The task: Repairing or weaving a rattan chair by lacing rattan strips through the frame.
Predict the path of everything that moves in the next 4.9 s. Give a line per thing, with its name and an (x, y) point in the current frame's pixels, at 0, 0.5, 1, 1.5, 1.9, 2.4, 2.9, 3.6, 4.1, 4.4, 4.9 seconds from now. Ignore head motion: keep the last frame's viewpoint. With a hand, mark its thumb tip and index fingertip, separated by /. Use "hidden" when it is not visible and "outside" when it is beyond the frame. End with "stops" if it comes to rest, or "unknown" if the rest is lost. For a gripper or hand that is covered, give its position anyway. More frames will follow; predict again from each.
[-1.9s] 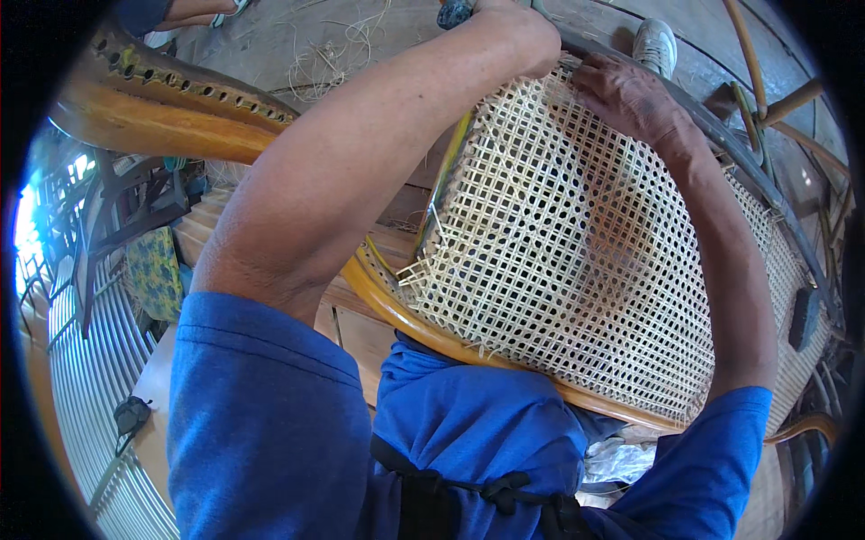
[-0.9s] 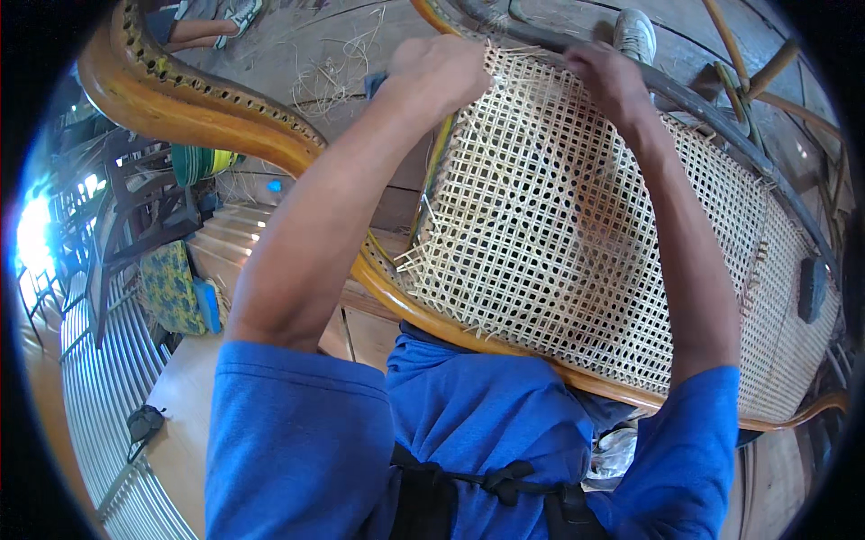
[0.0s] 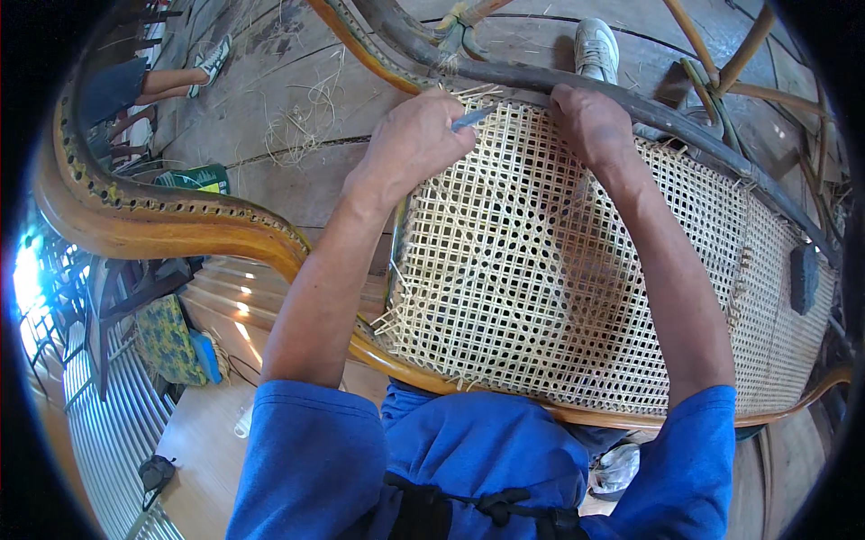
knife with dark wrapped handle: (462, 121) (506, 129) (499, 137) (496, 150) (498, 192) (499, 249) (513, 239) (518, 116) (506, 124) (503, 125) (475, 103)
black-handled cutting pliers: hidden hidden hidden hidden hidden (596, 479) (612, 437) (639, 323) (604, 177) (578, 128) (613, 454)
clear plastic bag: (615, 470) (615, 470) (615, 470) (615, 470) (641, 470) (663, 469) (645, 468) stops
left hand: (466, 124)/(450, 119) (493, 150)/(476, 150) (480, 153)/(463, 149) (475, 158)/(457, 154) (498, 140)/(469, 141) (550, 224)/(541, 234) (557, 224)/(541, 236) (554, 105)/(548, 109) (553, 104)/(550, 106) (555, 108)/(550, 108) (530, 78)/(526, 86)
right hand: (568, 109)/(563, 109) (574, 106)/(567, 101) (572, 108)/(555, 94) (591, 90)/(589, 84) (630, 128)/(630, 119) (652, 470)/(646, 467) (561, 468)/(577, 460) (629, 252)/(626, 301) (559, 116)/(578, 156) (577, 130)/(587, 151) (612, 451)/(610, 455)

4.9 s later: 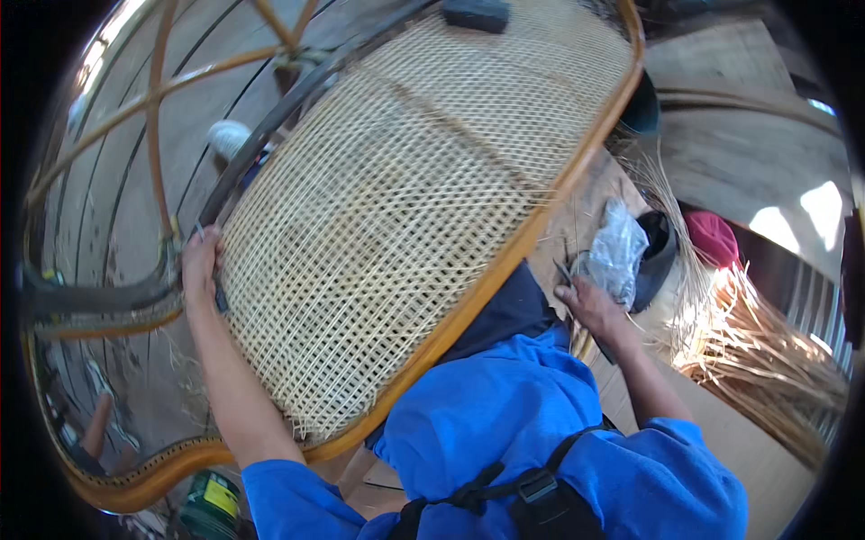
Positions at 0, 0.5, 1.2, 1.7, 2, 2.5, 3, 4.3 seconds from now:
black-handled cutting pliers: (573, 286) (574, 329) stops
small white-tipped stick: hidden hidden hidden (488, 129) (242, 218) (236, 225) (235, 216) (268, 191)
left hand: (213, 228)/(219, 233) (209, 237)/(213, 241) (199, 243)/(205, 244) (219, 238)/(220, 241) (224, 231)/(225, 232) (226, 232)/(226, 235) (225, 232)/(226, 237) (213, 245)/(215, 255)
right hand: (556, 291)/(571, 291) (591, 219)/(582, 221) (585, 142)/(583, 130) (516, 147)/(505, 143) (256, 220)/(265, 227) (250, 219)/(258, 219) (251, 210)/(256, 210) (288, 195)/(291, 196)

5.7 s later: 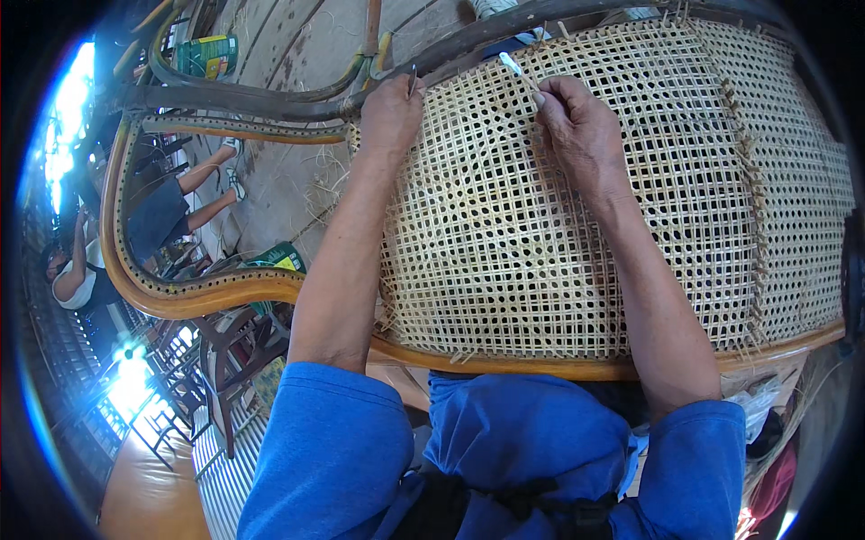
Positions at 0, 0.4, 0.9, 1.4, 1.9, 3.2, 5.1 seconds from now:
knife with dark wrapped handle: (412, 86) (388, 91) (387, 134) (387, 184) (585, 230) (483, 53) (469, 82)
small white-tipped stick: (519, 73) (562, 45) (800, 405) hidden hidden hidden hidden
left hand: (423, 85)/(412, 88) (405, 96)/(395, 98) (382, 116)/(372, 113) (412, 101)/(417, 114) (391, 164)/(393, 160) (390, 155)/(388, 164) (413, 139)/(401, 158)
right hand: (538, 95)/(540, 99) (590, 86)/(579, 89) (789, 411)/(787, 401) (780, 369)/(790, 357) (572, 254)/(571, 236) (463, 53)/(484, 45) (479, 93)/(496, 90)

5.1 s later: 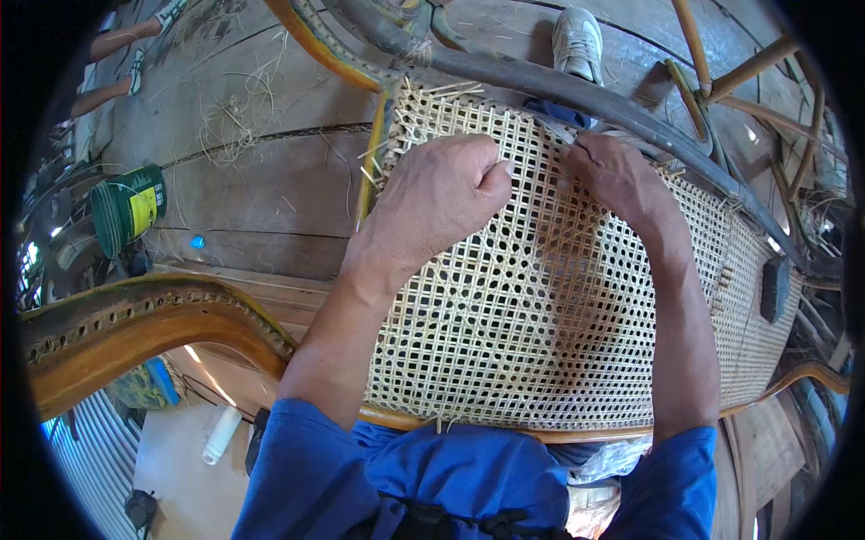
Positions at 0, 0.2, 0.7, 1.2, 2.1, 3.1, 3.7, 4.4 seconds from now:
knife with dark wrapped handle: (565, 135) (567, 136) hidden hidden (548, 126) (445, 316) (293, 300) (342, 154)
short rattan strip: hidden hidden hidden hidden hidden hidden (383, 163) (457, 46)
left hand: (504, 168)/(468, 176) (506, 169)/(469, 178) (498, 168)/(469, 177) (500, 177)/(470, 180) (498, 188)/(473, 193) (467, 329)/(461, 283) (323, 300)/(337, 305) (359, 160)/(348, 164)
right hand: (574, 157)/(580, 160) (574, 163)/(583, 159) (578, 130)/(587, 132) (574, 138)/(589, 144) (568, 140)/(563, 130) (438, 361)/(444, 343) (436, 145)/(428, 138) (486, 75)/(480, 76)

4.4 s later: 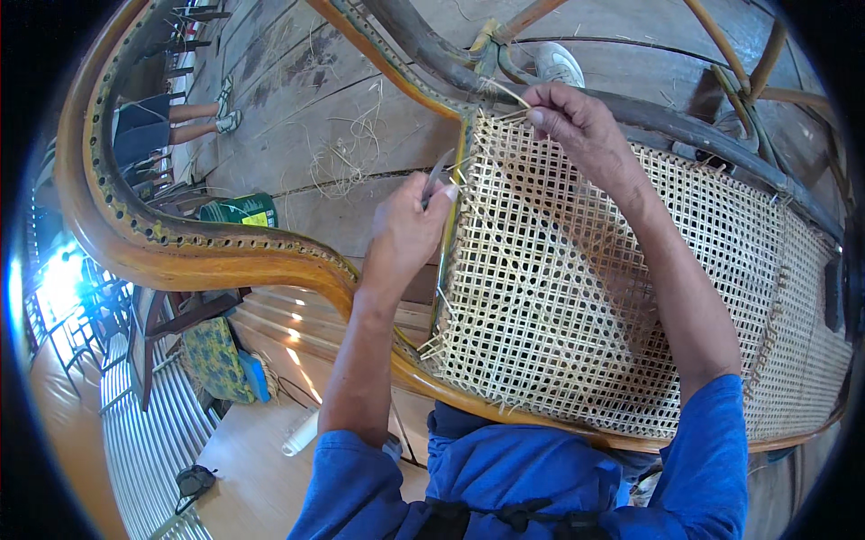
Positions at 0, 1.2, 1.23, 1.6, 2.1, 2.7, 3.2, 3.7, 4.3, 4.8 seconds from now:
knife with dark wrapped handle: (434, 181) (511, 155) (514, 152) (489, 132) (455, 107) (443, 123) (342, 188) (388, 219) (402, 157) (427, 109)
left hand: (446, 185)/(439, 189) (497, 155)/(478, 156) (498, 152)/(480, 153) (503, 143)/(497, 142) (510, 145)/(512, 140) (515, 144)/(510, 142) (460, 173)/(428, 172) (449, 203)/(413, 208) (465, 153)/(430, 151) (501, 140)/(496, 134)
right hand: (531, 112)/(529, 113) (557, 133)/(556, 134) (558, 136)/(557, 135) (559, 154)/(567, 156) (563, 151)/(571, 149) (551, 142)/(557, 134) (557, 142)/(551, 136) (551, 138)/(554, 131) (507, 152)/(509, 144) (552, 145)/(559, 140)

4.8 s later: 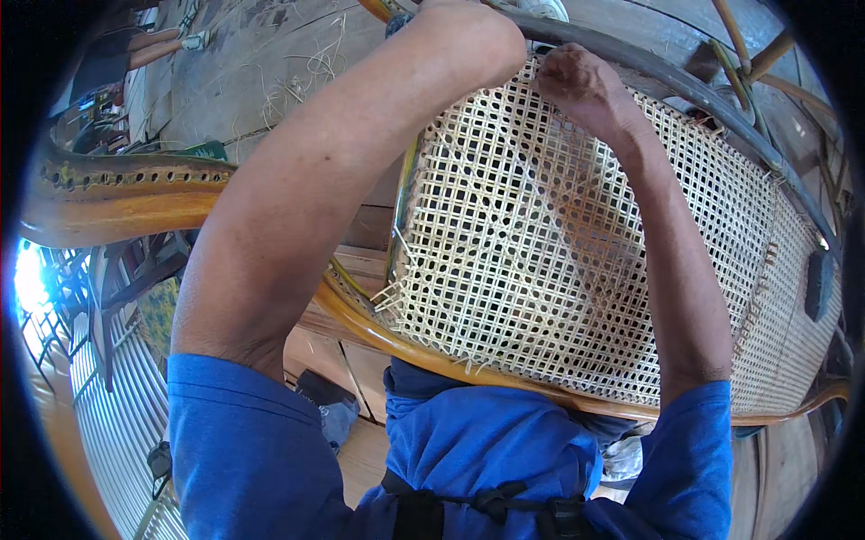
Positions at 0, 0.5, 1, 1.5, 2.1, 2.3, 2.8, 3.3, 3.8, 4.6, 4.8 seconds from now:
knife with dark wrapped handle: (399, 24) (356, 57) (313, 97) (276, 135) (465, 73) (443, 66) (394, 54) (447, 59) (489, 68) (431, 91) (442, 97)
left hand: (481, 62)/(475, 57) (481, 83)/(480, 74) (440, 89)/(420, 84) (418, 110)/(376, 110) (421, 60)/(409, 62) (452, 67)/(444, 67) (486, 87)/(485, 80) (415, 67)/(408, 63) (458, 74)/(451, 75) (419, 119)/(397, 117) (421, 125)/(400, 122)
right hand: (538, 76)/(547, 73) (529, 84)/(539, 85) (528, 71)/(518, 62) (523, 82)/(517, 74) (504, 83)/(514, 81) (507, 93)/(525, 93) (512, 86)/(519, 83) (510, 92)/(514, 81) (509, 95)/(520, 92) (511, 83)/(508, 81) (501, 51)/(494, 44)

